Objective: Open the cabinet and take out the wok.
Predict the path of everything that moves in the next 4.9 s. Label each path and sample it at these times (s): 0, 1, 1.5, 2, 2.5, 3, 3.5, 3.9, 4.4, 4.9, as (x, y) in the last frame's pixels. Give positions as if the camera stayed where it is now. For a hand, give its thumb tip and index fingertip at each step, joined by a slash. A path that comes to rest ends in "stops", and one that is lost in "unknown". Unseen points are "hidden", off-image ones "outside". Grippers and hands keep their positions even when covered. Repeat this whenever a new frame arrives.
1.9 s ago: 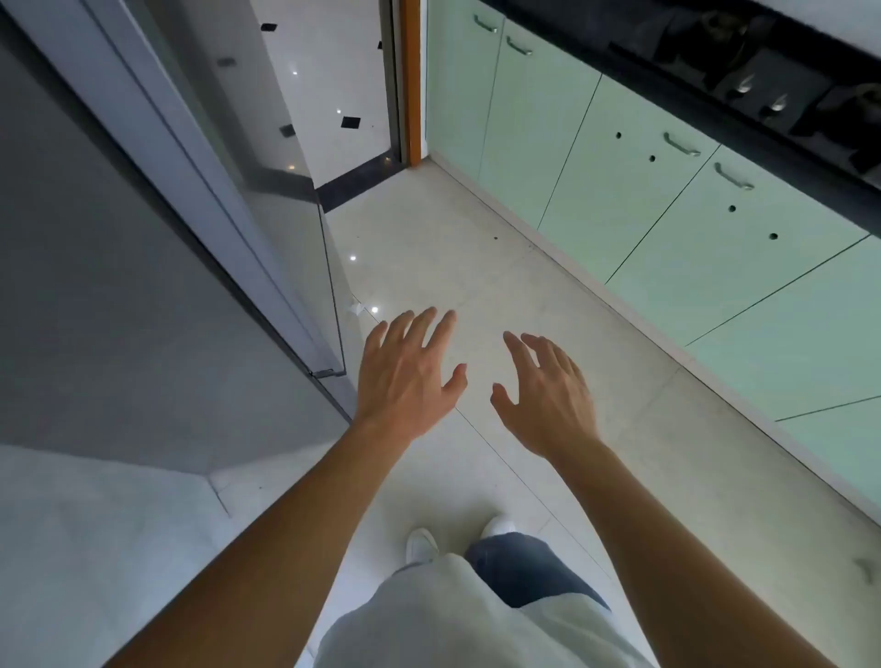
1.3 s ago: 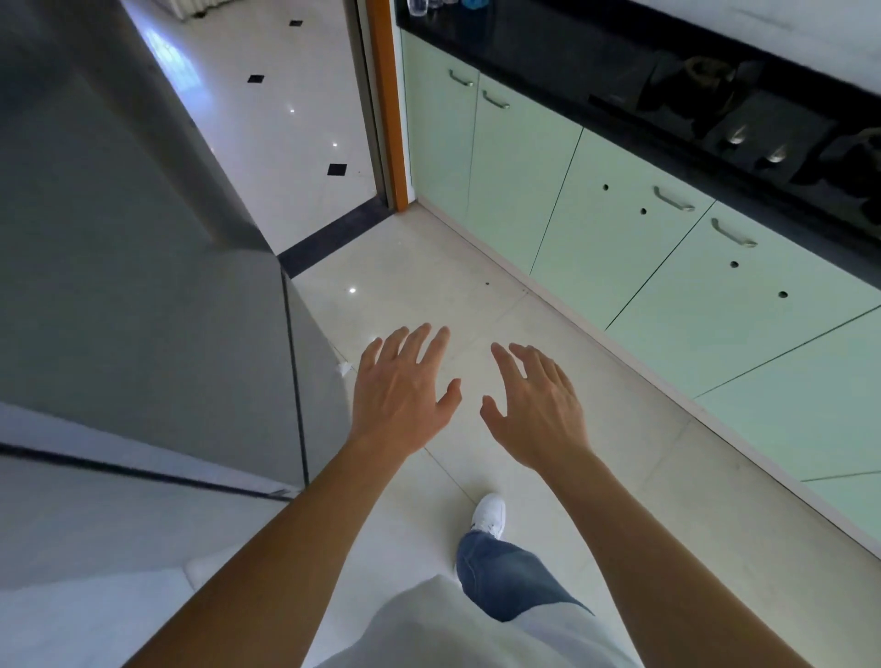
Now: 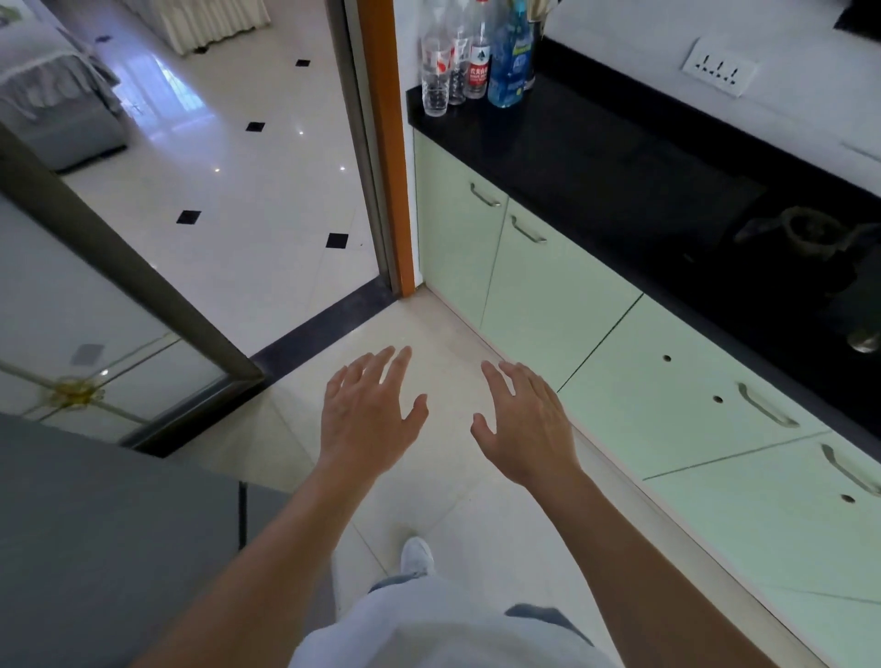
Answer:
pale green cabinet door: (457, 234) (457, 234) (457, 234) (457, 234) (455, 232) (434, 233) (403, 225) (398, 222) (383, 220) (388, 222)
pale green cabinet door: (551, 303) (551, 303) (551, 303) (551, 303) (563, 303) (555, 314) (543, 343) (555, 355) (578, 388) (582, 406)
left hand: (424, 396)/(403, 350) (459, 196)/(449, 174) (473, 176)/(476, 159) (470, 201)/(488, 184) (471, 219)/(488, 197) (414, 240)/(434, 216) (377, 211)/(374, 202) (368, 233)/(391, 220) (355, 240)/(370, 221) (427, 251)/(439, 242)
right hand: (479, 417)/(492, 369) (478, 205)/(489, 182) (494, 195)/(513, 183) (499, 216)/(523, 210) (497, 233)/(515, 230) (478, 268)/(492, 262) (474, 292)/(484, 319) (470, 323)/(493, 296) (478, 353)/(511, 346) (492, 318)/(521, 311)

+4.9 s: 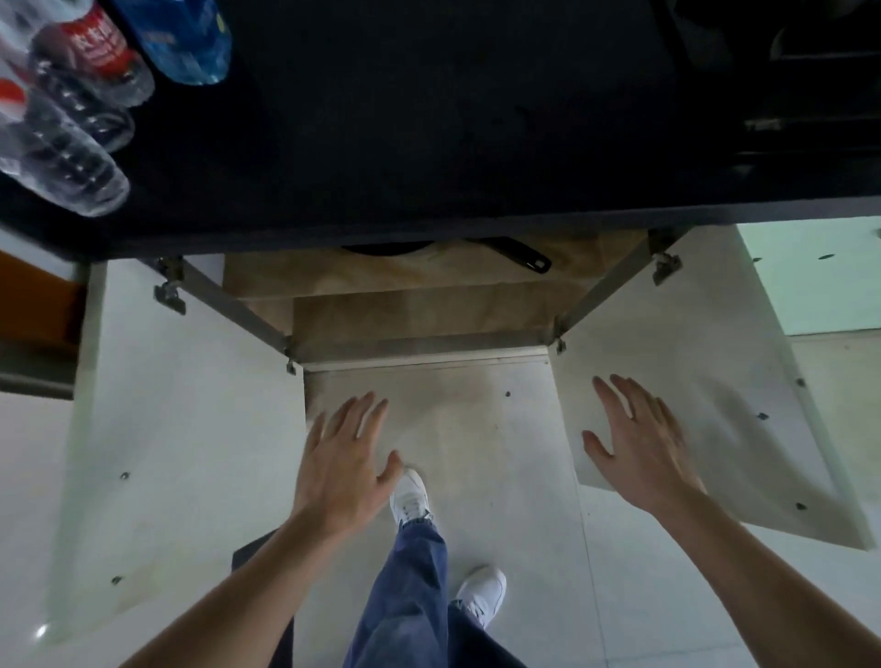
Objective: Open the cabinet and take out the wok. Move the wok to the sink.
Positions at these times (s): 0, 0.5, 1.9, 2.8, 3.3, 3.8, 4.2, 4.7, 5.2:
black wok with long handle: (395, 248) (395, 248) (450, 256) (447, 256) (479, 267) (638, 494) hidden hidden hidden
left hand: (399, 451)/(382, 402) (488, 318)/(502, 267) (484, 312)/(486, 317) (481, 321)/(486, 321) (515, 414)/(517, 405) (595, 662)/(599, 639) outside outside outside
right hand: (588, 435)/(602, 383) (548, 311)/(566, 275) (489, 380)/(505, 371) (463, 336)/(470, 366) (490, 433)/(495, 469) outside outside outside outside

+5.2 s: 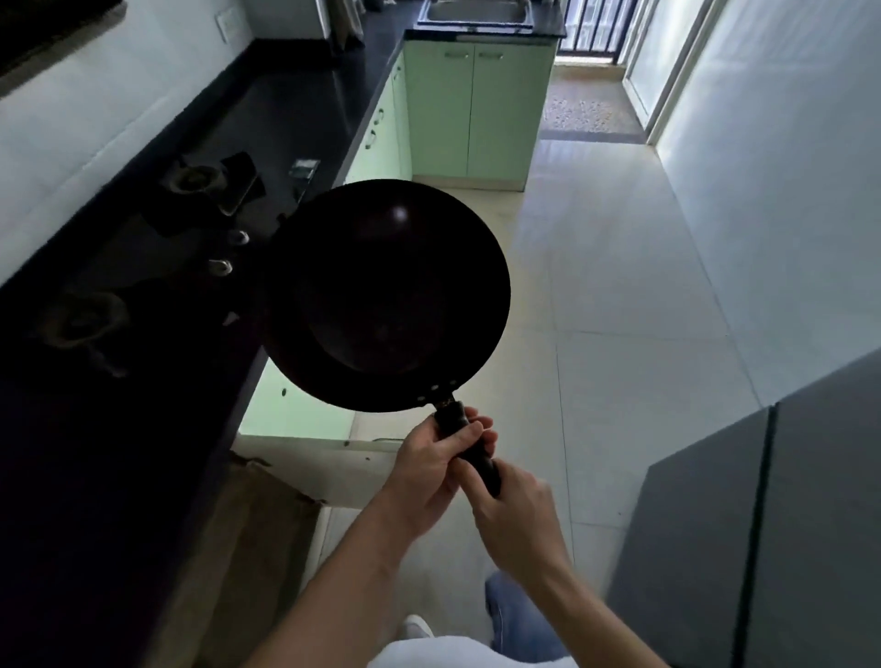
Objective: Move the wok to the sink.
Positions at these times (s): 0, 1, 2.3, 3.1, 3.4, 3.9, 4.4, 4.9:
black wok with long handle: (385, 295) (559, 146) (516, 30) outside outside outside outside outside
left hand: (479, 430)/(479, 419) (607, 238)/(604, 235) (550, 79)/(548, 80) (533, 34)/(531, 35) (509, 18)/(508, 19) (497, 10)/(496, 10) outside outside/(498, 0)
right hand: (456, 462)/(461, 499) (593, 248)/(595, 266) (542, 81)/(545, 95) (528, 34)/(534, 45) (503, 12)/(507, 26) (491, 9)/(494, 16) outside outside

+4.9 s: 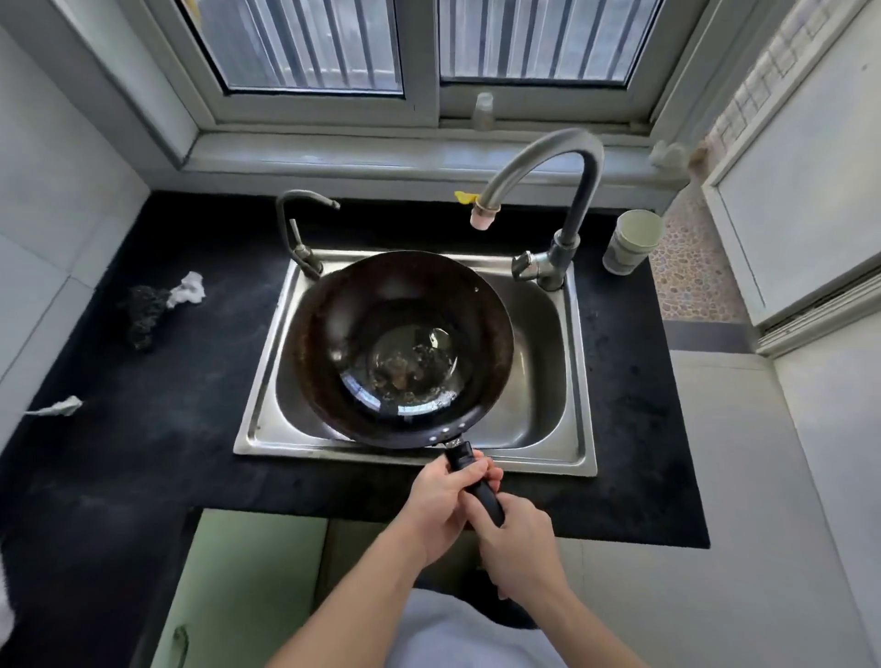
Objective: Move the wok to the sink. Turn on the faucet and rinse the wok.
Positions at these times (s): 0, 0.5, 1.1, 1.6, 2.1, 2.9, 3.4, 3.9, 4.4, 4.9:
black wok with long handle: (403, 350) (412, 346) (411, 340) (412, 338) (419, 339) (425, 342) (426, 342) (423, 343) (410, 353) (408, 349)
left hand: (486, 469)/(488, 460) (451, 477)/(458, 479) (428, 465)/(445, 488) (428, 469)/(438, 483) (425, 457)/(435, 477) (427, 459)/(440, 476) (427, 460)/(441, 476) (430, 464)/(439, 474) (437, 476)/(446, 489) (438, 482)/(450, 485)
right hand: (466, 494)/(476, 530) (425, 499)/(419, 533) (403, 493)/(399, 516) (455, 455)/(464, 488) (514, 290)/(531, 250) (502, 295)/(516, 252) (501, 297)/(514, 254) (511, 389)/(518, 358) (394, 521)/(401, 537) (404, 497)/(407, 504)

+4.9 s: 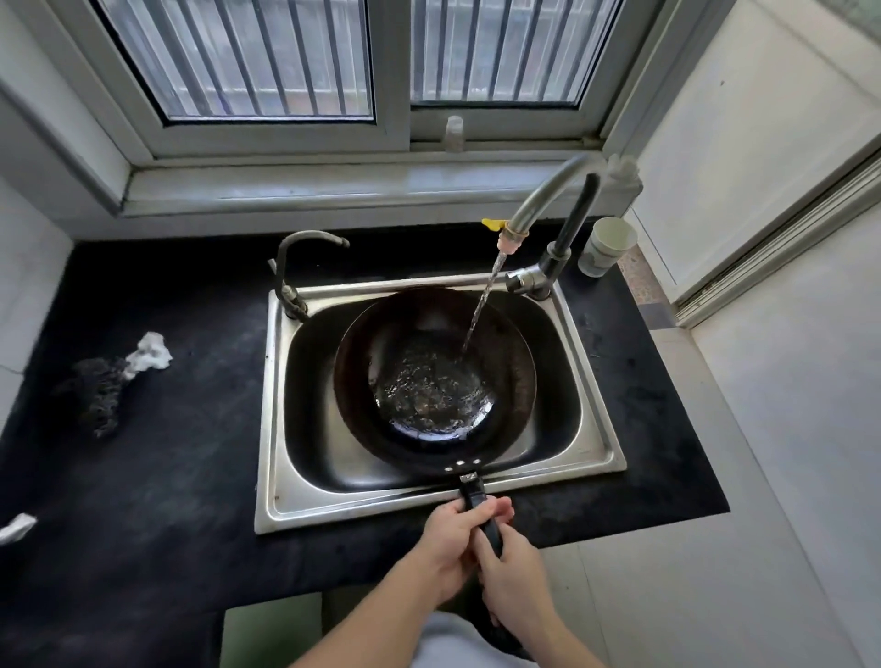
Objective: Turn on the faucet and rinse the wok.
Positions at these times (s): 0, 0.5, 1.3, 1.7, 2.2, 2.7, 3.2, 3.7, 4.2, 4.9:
black wok with long handle: (435, 381) (413, 363) (433, 359) (417, 390) (413, 359) (419, 369) (407, 354) (396, 350) (409, 366) (453, 390)
left hand: (499, 512)/(508, 511) (497, 486)/(504, 481) (527, 470)/(526, 465) (524, 505)/(522, 496) (520, 466)/(517, 461) (514, 489)/(513, 486) (504, 464)/(502, 464) (498, 458)/(494, 458) (496, 488)/(492, 485) (517, 520)/(514, 521)
right hand: (471, 537)/(470, 543) (476, 520)/(476, 527) (509, 499)/(509, 483) (508, 539)/(508, 530) (504, 493)/(500, 480) (497, 516)/(501, 519) (490, 493)/(487, 494) (485, 487)/(490, 502) (480, 515)/(487, 538) (502, 546)/(504, 579)

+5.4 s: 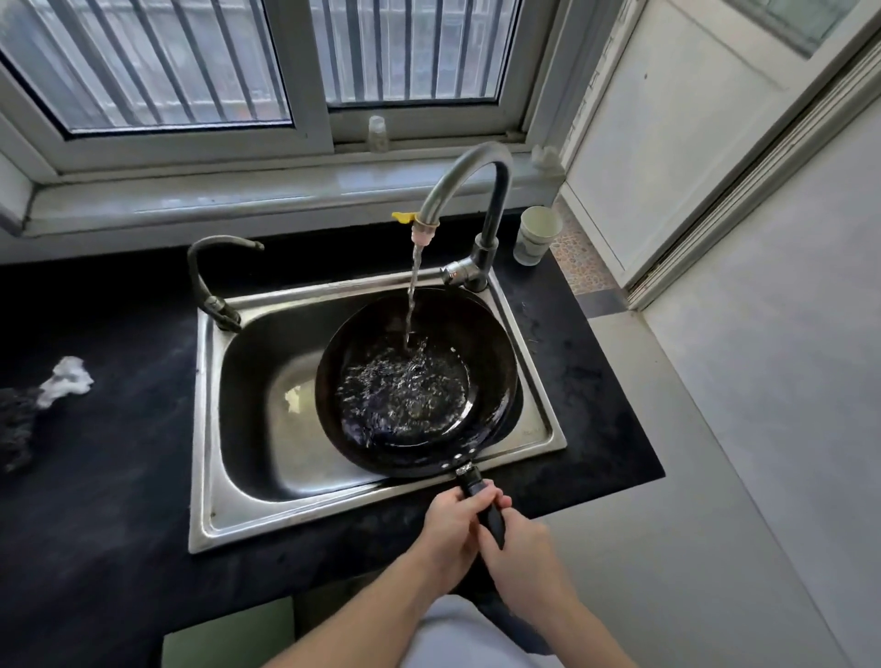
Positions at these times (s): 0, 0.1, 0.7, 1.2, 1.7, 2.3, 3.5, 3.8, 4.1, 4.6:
black wok with long handle: (416, 381) (415, 382) (381, 391) (379, 372) (381, 387) (363, 380) (403, 380) (381, 375) (357, 390) (333, 400)
left hand: (496, 496)/(497, 492) (499, 493)/(500, 489) (475, 500)/(473, 493) (476, 468)/(477, 468) (479, 491)/(479, 487) (464, 476)/(469, 478) (494, 487)/(498, 487) (472, 481)/(474, 484) (442, 501)/(441, 503) (420, 515)/(416, 509)
right hand: (479, 525)/(486, 523) (480, 522)/(489, 525) (463, 523)/(465, 531) (465, 496)/(468, 497) (464, 520)/(469, 529) (450, 508)/(460, 520) (481, 515)/(493, 531) (458, 525)/(465, 531) (430, 547)/(433, 556) (411, 572)/(407, 576)

